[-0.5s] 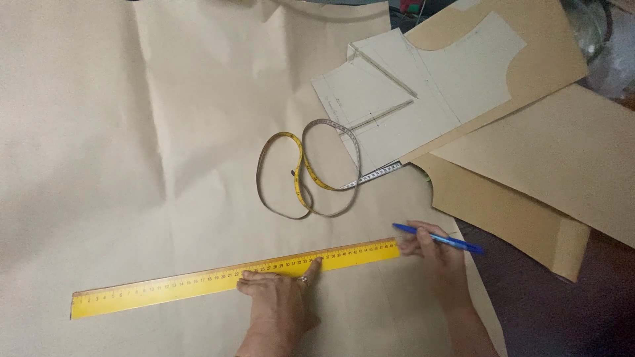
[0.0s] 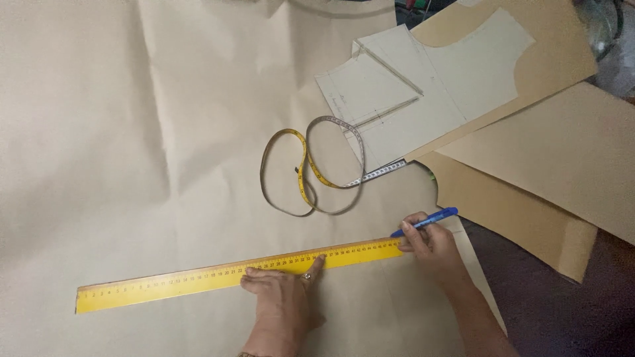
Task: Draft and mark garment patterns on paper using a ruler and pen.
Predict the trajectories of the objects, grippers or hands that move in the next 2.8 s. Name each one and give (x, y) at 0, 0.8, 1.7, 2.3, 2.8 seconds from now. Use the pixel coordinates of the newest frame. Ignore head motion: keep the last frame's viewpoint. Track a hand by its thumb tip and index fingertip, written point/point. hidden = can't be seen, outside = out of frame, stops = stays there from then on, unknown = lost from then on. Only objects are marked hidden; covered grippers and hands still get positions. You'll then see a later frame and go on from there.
long yellow ruler: (240, 276) (242, 273) (249, 271) (242, 326) (234, 319)
blue ballpoint pen: (425, 222) (331, 232) (257, 245) (429, 258) (424, 257)
left hand: (321, 310)/(321, 259) (314, 307)/(311, 259) (312, 307)/(287, 273) (140, 356)/(124, 332) outside/(52, 342)
right hand: (404, 225)/(399, 231) (311, 240)/(310, 244) (229, 250)/(219, 241) (410, 256)/(418, 231) (399, 259)/(413, 233)

